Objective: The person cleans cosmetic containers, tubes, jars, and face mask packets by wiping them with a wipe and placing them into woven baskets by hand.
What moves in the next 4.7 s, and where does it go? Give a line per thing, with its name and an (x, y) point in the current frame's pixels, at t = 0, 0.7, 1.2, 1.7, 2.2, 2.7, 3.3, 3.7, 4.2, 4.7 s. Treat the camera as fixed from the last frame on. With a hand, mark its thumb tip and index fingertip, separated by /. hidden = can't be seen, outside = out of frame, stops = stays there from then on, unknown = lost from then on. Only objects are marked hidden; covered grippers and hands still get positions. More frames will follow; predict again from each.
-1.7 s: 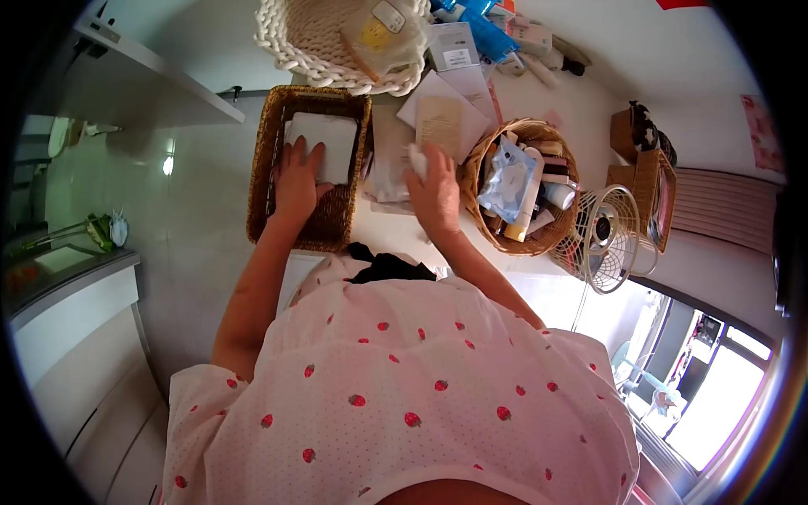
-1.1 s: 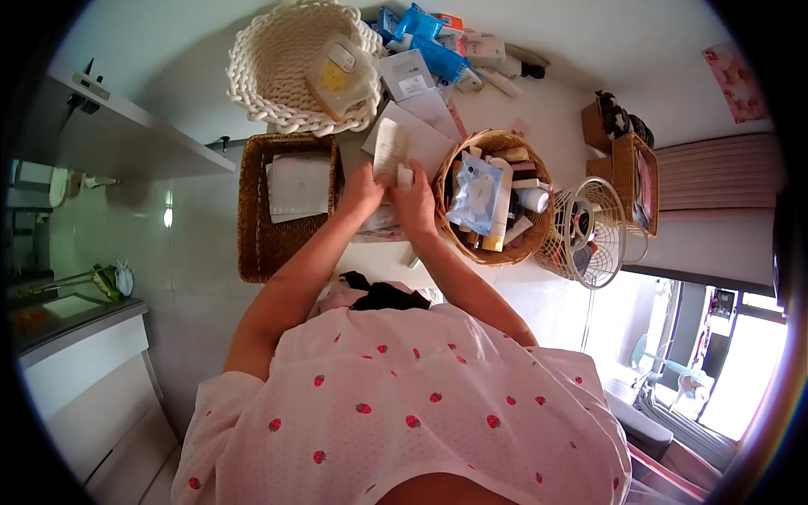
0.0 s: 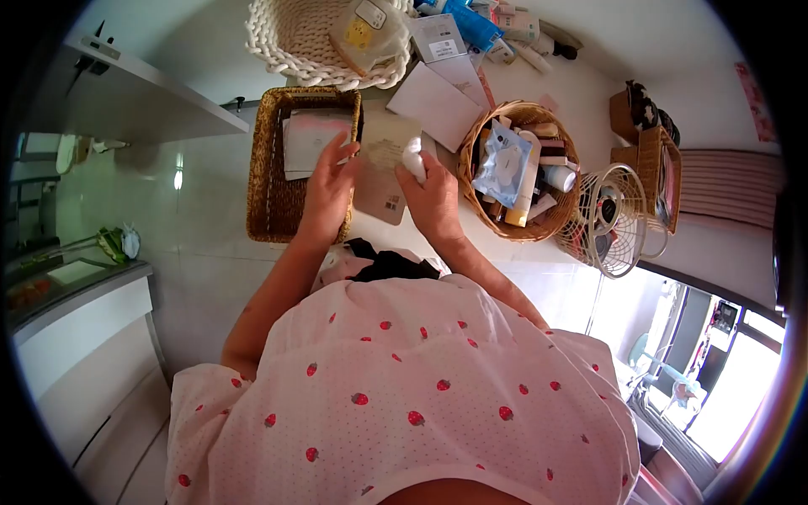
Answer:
crumpled white wipe: (413, 158) (370, 133) (429, 174) (423, 120) (416, 71) (409, 30) (411, 68) (415, 79) (412, 99) (475, 62)
beige face mask packet: (383, 170) (353, 205) (400, 174) (415, 148) (403, 144) (412, 135) stops
clear pouch with yellow cartoon: (367, 33) (367, 33) (367, 33) (367, 33) (367, 33) (364, 29) (360, 36) (325, 6) (328, 31) (328, 31)
left hand: (356, 156)/(357, 139) (343, 187)/(372, 183) (374, 176)/(384, 174) (392, 155)/(385, 151) (393, 152)/(388, 150) (373, 113)/(363, 100) (332, 58)/(333, 40) (308, 34)/(307, 21) (383, 59)/(383, 54) (474, 47)/(478, 44)
right hand: (393, 174)/(401, 163) (375, 154)/(377, 125) (405, 175)/(411, 172) (419, 169)/(436, 160) (433, 104)/(444, 88) (401, 34)/(413, 29) (394, 66)/(394, 62) (405, 80)/(404, 78) (406, 99)/(403, 97) (470, 67)/(467, 62)

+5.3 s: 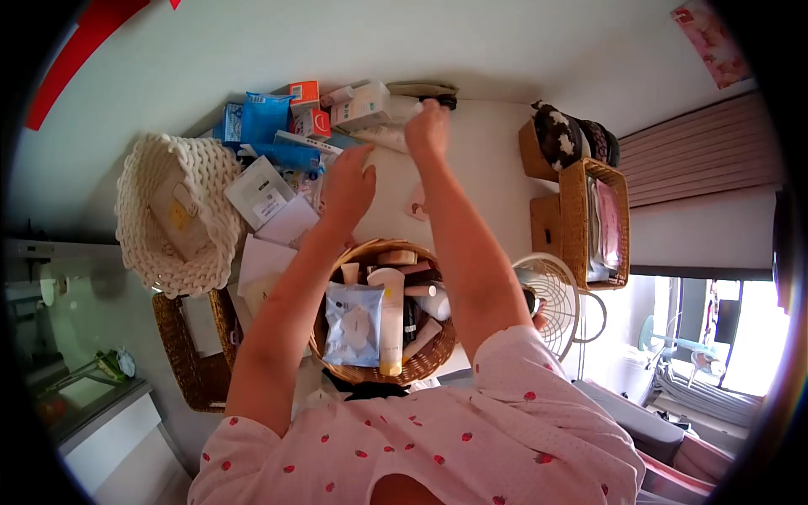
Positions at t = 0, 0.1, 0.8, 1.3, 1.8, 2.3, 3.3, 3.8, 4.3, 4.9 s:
crumpled white wipe: (418, 109) (430, 98) (418, 138) (403, 182) (270, 292) (244, 357) (238, 366) (236, 370) (241, 368) (246, 366)
bunch of beige face mask packets: (420, 88) (420, 88) (409, 114) (363, 169) (324, 348) (280, 373) (245, 347) (286, 415) (297, 394) (296, 333)
left hand: (367, 168)/(368, 148) (369, 171)/(370, 151) (360, 172)/(362, 158) (350, 191)/(361, 182) (302, 316)/(313, 292) (268, 363)/(274, 340) (238, 378)/(250, 320) (235, 379)/(294, 344) (248, 367)/(295, 336) (292, 372)/(293, 347)
right hand: (414, 121)/(422, 108) (430, 109)/(438, 93) (419, 146)/(419, 146) (388, 198)/(387, 190) (280, 286)/(252, 253) (261, 351)/(227, 337) (295, 392)/(279, 378) (233, 378)/(222, 339) (233, 356)/(231, 312) (266, 367)/(252, 354)

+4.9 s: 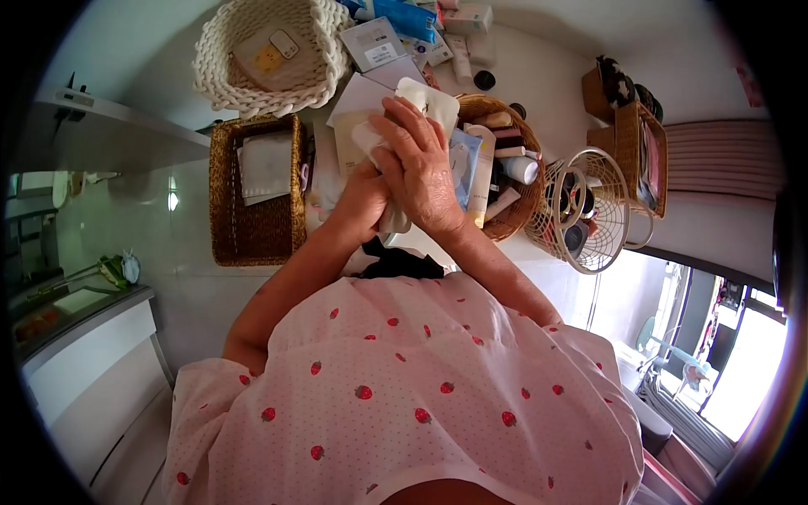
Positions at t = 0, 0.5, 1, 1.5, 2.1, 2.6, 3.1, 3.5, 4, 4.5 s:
crumpled white wipe: (367, 136) (438, 116) (444, 114) (451, 137) (494, 120) (450, 148) (422, 173) (362, 172) (307, 192) (358, 185)
bunch of beige face mask packets: (423, 126) (408, 159) (398, 157) (401, 140) (379, 143) (391, 145) (370, 158) (361, 137) (265, 184) (260, 176)
left hand: (403, 170)/(407, 148) (400, 184)/(414, 162) (390, 183)/(401, 158) (367, 159)/(385, 140) (358, 154)/(372, 149) (350, 152)/(370, 156) (332, 143)/(351, 144) (348, 156)/(359, 153) (255, 184)/(259, 178) (256, 165)/(251, 152)
right hand: (390, 142)/(387, 117) (447, 102)/(432, 107) (449, 108)/(450, 101) (435, 129)/(435, 123) (468, 114)/(467, 112) (424, 151)/(428, 142) (408, 168)/(411, 167) (371, 171)/(370, 153) (293, 201)/(301, 185) (347, 195)/(355, 174)

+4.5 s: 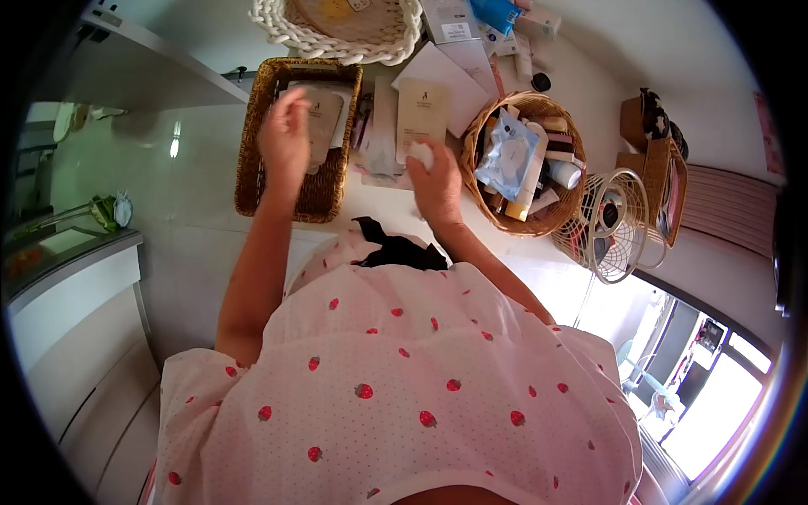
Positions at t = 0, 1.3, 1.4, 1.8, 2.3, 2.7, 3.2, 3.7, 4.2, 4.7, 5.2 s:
crumpled white wipe: (420, 154) (400, 127) (453, 113) (439, 116) (399, 137) (383, 127) (394, 134) (346, 159) (447, 122) (555, 92) (574, 104)
beige face mask packet: (423, 116) (400, 174) (405, 150) (387, 128) (394, 106) (412, 157) (360, 141) (296, 153) stops
left hand: (312, 110)/(307, 95) (396, 149)/(408, 138) (392, 147)/(405, 137) (368, 131)/(377, 116) (382, 108)/(400, 89) (375, 105)/(439, 109) (342, 115)/(355, 114) (274, 129)/(269, 112) (451, 93)/(456, 89) (557, 75)/(561, 76) (571, 93)/(573, 89)
right hand: (408, 162)/(418, 143) (431, 140)/(426, 117) (465, 124)/(465, 102) (452, 130)/(453, 113) (411, 163)/(416, 141) (391, 139)/(397, 93) (395, 145)/(398, 120) (345, 166)/(350, 159) (441, 133)/(445, 121) (551, 100)/(552, 94) (578, 110)/(577, 104)

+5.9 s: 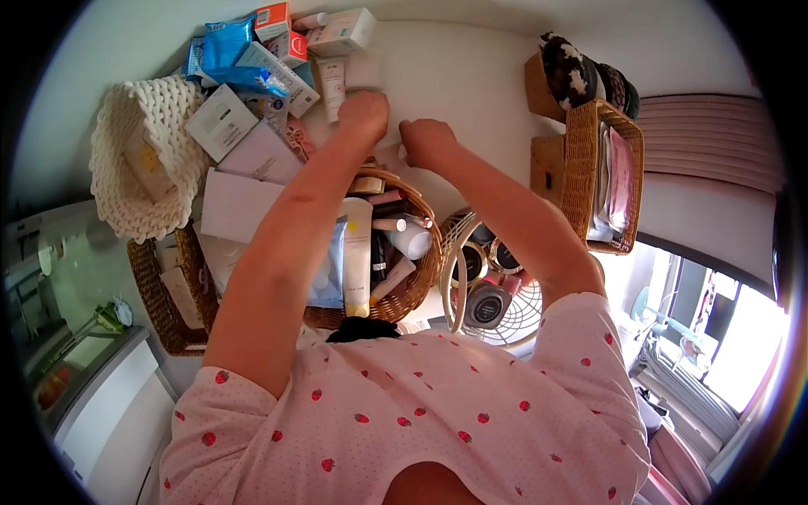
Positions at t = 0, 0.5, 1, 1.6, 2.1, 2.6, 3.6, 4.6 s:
crumpled white wipe: (403, 151) (412, 187) (302, 364) (239, 381) (236, 358) (286, 311) (295, 320) (335, 354)
small black cosmetic jar: (351, 141) (327, 184) (274, 354) (276, 366) (262, 362) (258, 365) (271, 322) (318, 353)
round black jar lid: hidden (373, 197) (266, 376) (267, 373) (267, 371) (261, 366) (266, 338) (309, 356)
left hand: (376, 115)/(375, 108) (304, 161)/(344, 150) (259, 341)/(290, 323) (279, 359)/(288, 350) (245, 357)/(271, 324) (247, 360)/(271, 338) (254, 331)/(263, 302) (305, 353)/(315, 333)
right hand: (411, 152)/(412, 139) (393, 221)/(378, 165) (291, 372)/(272, 333) (249, 388)/(235, 354) (277, 377)/(259, 371) (304, 337)/(307, 321) (298, 337)/(298, 317) (320, 374)/(339, 341)

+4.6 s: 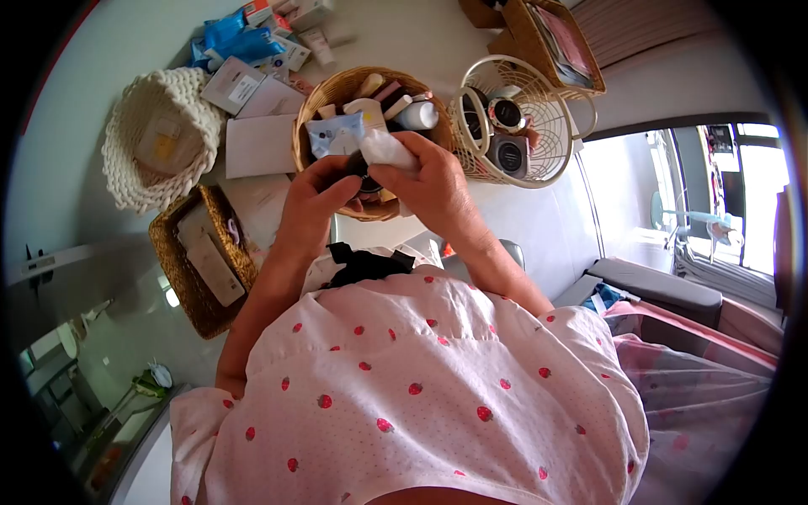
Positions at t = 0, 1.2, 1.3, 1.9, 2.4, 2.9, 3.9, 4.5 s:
crumpled white wipe: (385, 150) (393, 85) (341, 112) (309, 137) (341, 127) (355, 120) (369, 111) (390, 154)
small black cosmetic jar: (367, 182) (389, 128) (381, 133) (329, 162) (323, 149) (331, 150) (326, 150) (351, 147)
round black jar lid: (360, 165) hidden hidden hidden (325, 145) (334, 147) (332, 147) (354, 145)
left hand: (355, 176)/(360, 163) (375, 96)/(400, 86) (360, 108)/(386, 91) (312, 131)/(343, 117) (306, 132)/(326, 117) (350, 164)/(324, 114) (350, 171)/(307, 112) (371, 167)/(343, 109)
right hand: (375, 171)/(385, 148) (409, 111)/(409, 82) (367, 122)/(365, 90) (342, 130)/(341, 124) (335, 156)/(346, 122) (354, 127)/(349, 121) (366, 118)/(368, 109) (361, 147)/(373, 161)

